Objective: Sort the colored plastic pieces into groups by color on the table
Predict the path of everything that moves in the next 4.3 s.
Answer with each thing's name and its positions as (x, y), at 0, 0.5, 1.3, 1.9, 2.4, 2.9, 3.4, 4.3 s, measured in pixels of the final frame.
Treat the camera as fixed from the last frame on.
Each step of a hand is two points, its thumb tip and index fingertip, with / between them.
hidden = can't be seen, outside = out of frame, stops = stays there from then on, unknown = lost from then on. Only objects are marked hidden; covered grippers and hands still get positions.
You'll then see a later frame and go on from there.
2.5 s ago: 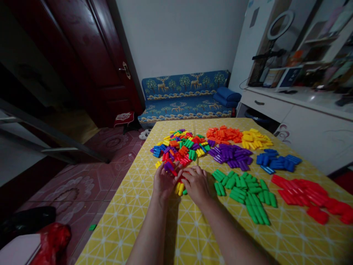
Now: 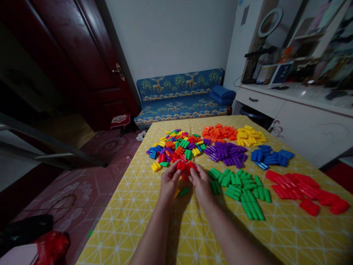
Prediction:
red plastic piece: (181, 166) (191, 169) hidden hidden hidden hidden hidden hidden
red plastic piece: (191, 169) (196, 175) (287, 170) hidden hidden hidden hidden hidden
purple plastic piece: hidden hidden (178, 167) (178, 167) (180, 173) (185, 172) (225, 153) hidden
green plastic piece: (184, 192) (184, 192) (184, 192) (184, 192) (184, 192) (184, 192) (184, 192) (186, 182)
yellow plastic piece: (176, 194) (176, 194) (176, 194) (176, 194) hidden hidden hidden (178, 178)
left hand: (184, 170)/(180, 162) (194, 178)/(191, 165) (178, 170)/(180, 165) (169, 169)/(171, 165) (177, 176)/(184, 168) (183, 169)/(183, 164) (182, 171)/(182, 169) (169, 168)/(171, 165)
right hand: (192, 167)/(189, 163) (197, 164)/(194, 163) (274, 166)/(283, 168) (214, 181)/(211, 178) (187, 181)/(182, 175) (186, 178)/(187, 168) (220, 154)/(222, 151) (184, 182)/(181, 171)

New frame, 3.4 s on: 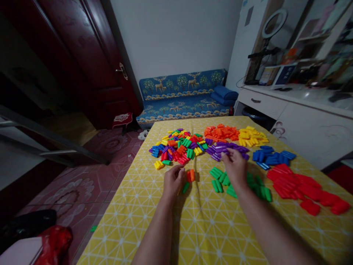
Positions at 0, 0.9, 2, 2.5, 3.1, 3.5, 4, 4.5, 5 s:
orange plastic piece: (191, 176) (189, 169) (188, 173) (189, 174) (191, 175) stops
green plastic piece: (185, 188) (188, 180) (189, 179) (190, 182) stops
yellow plastic piece: hidden (181, 175) (185, 183) stops
yellow plastic piece: (159, 165) (159, 165) (164, 176) (165, 179) (166, 183) (167, 188) stops
green plastic piece: (167, 163) (167, 163) (171, 178) (178, 189) stops
blue plastic piece: hidden hidden hidden (175, 168) (185, 173) (187, 170) (204, 165) hidden hidden
blue plastic piece: hidden hidden hidden hidden hidden (172, 172) (171, 171) (176, 166) (196, 178)
left hand: (183, 169)/(184, 167) (171, 166)/(173, 163) (166, 155)/(168, 161) (178, 171)/(175, 163) (181, 167)/(184, 172) (166, 173)/(168, 166) (173, 174)/(171, 165) (179, 168)/(177, 161) (201, 186)/(199, 174)
right hand: (221, 154)/(223, 150) (186, 180)/(183, 169) (183, 178)/(189, 161) (185, 180)/(185, 165) (188, 178)/(182, 167) (187, 174)/(189, 167) (206, 166)/(207, 158) unknown

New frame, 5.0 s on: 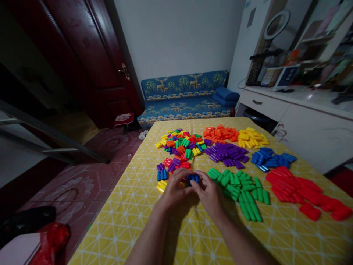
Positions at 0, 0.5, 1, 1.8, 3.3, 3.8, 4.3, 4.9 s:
blue plastic piece: (192, 178) (198, 180) (278, 151) hidden hidden hidden hidden hidden
bunch of purple plastic pieces: hidden hidden hidden (173, 164) (180, 169) (184, 173) stops
left hand: (198, 186)/(196, 174) (196, 185)/(200, 176) (161, 171)/(157, 164) (168, 167)/(166, 162) (175, 166)/(177, 165) (180, 168)/(185, 166) stops
right hand: (192, 180)/(191, 172) (200, 182)/(200, 173) (274, 150)/(275, 148) (181, 181)/(176, 170) (186, 172)/(185, 169) (183, 176)/(180, 172) stops

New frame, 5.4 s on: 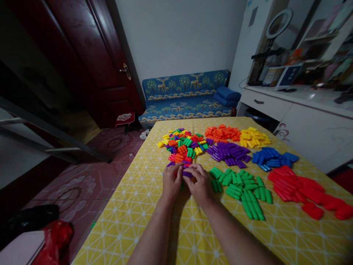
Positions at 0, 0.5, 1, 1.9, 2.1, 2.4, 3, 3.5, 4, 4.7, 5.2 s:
orange plastic piece: hidden (199, 174) (199, 174) (192, 175) (191, 176) (188, 176) (188, 179) (197, 174) (201, 171) (198, 175) (193, 175)
green plastic piece: hidden (200, 183) (200, 183) (195, 183) (194, 183) (191, 183) (193, 186) (196, 186) (200, 187) stops
yellow plastic piece: hidden (193, 184) (193, 184) (189, 182) (189, 186) (189, 187) (188, 196) (188, 196) hidden hidden hidden
blue plastic piece: hidden (163, 176) (163, 176) (170, 177) (171, 177) (171, 171) (176, 177) (172, 178) (163, 181) stops
bunch of purple plastic pieces: (187, 172) (228, 146) hidden hidden hidden hidden hidden hidden hidden hidden hidden
bunch of red plastic pieces: hidden hidden hidden (177, 174) (177, 174) (177, 174) (182, 174) (185, 180) (190, 182) (188, 173) (191, 169)
left hand: (182, 168)/(185, 165) (184, 171)/(187, 168) (183, 171)/(186, 168) (176, 192)/(174, 168) (174, 182)/(176, 169) (175, 172)/(176, 167) (180, 177)/(184, 169) (182, 177)/(185, 185) (190, 177)/(190, 181) (185, 169)/(187, 170) (188, 170)/(188, 166)
right hand: (186, 175)/(185, 171) (224, 145)/(226, 144) (239, 146)/(239, 145) (191, 186)/(183, 174) (189, 187)/(181, 173) (189, 184)/(187, 170) (190, 184)/(188, 172) (196, 174)/(194, 174) (202, 171)/(201, 169) (201, 174)/(198, 169) (196, 176)/(192, 171)

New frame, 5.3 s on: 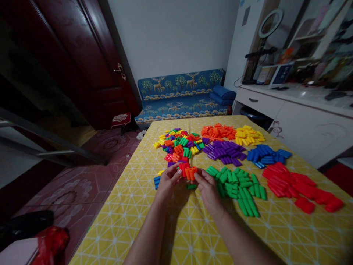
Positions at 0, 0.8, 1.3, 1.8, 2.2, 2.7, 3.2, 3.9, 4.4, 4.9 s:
orange plastic piece: (191, 174) (180, 185) (180, 185) (180, 185) (180, 185) (179, 183) (172, 167) (187, 166) (181, 168) (196, 148)
bunch of red plastic pieces: (184, 169) (182, 168) (200, 172) (293, 171) hidden hidden hidden hidden hidden hidden
left hand: (184, 170)/(183, 164) (182, 172)/(177, 167) (187, 173)/(189, 171) (174, 170)/(176, 166) (180, 174)/(182, 175) (178, 189)/(187, 184) (177, 168)/(175, 163) (184, 170)/(183, 163) (174, 177)/(180, 172) (174, 177)/(179, 172)
right hand: (195, 173)/(191, 171) (194, 175)/(190, 168) (201, 173)/(200, 163) (287, 167)/(289, 163) (230, 170)/(226, 163) (187, 174)/(180, 169) (187, 171)/(185, 160) (187, 170)/(186, 162) (185, 171)/(182, 166) (185, 176)/(176, 166)

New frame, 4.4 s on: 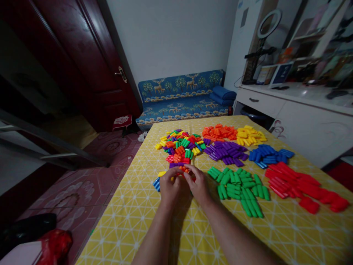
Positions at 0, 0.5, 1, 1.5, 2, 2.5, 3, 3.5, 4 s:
orange plastic piece: (184, 169) (198, 149) (210, 133) hidden hidden hidden hidden hidden hidden
green plastic piece: (193, 190) (193, 190) (193, 190) (193, 190) (193, 190) (193, 190) (190, 191) (199, 190) (232, 176)
yellow plastic piece: (162, 174) (162, 174) (162, 174) (162, 174) (162, 174) (162, 174) (162, 174) (162, 174) (174, 176)
green plastic piece: (176, 170) (176, 170) (176, 170) (176, 170) (176, 170) (176, 170) (177, 171) (198, 181) (233, 170)
red plastic piece: (186, 172) (185, 173) (196, 183) (195, 184) (195, 181) (296, 174) hidden hidden hidden
left hand: (176, 179)/(182, 174) (176, 178)/(181, 173) (179, 179)/(185, 174) (182, 181)/(188, 176) (182, 182)/(190, 177) (183, 182)/(191, 177) (174, 175)/(177, 168) (190, 178)/(195, 177) (176, 173)/(179, 169)
right hand: (187, 172)/(184, 167) (187, 177)/(178, 168) (210, 141)/(208, 131) (196, 187)/(190, 179) (195, 182)/(194, 176) (287, 169)/(291, 166) (192, 194)/(185, 186) (198, 182)/(197, 173) (229, 169)/(228, 164)

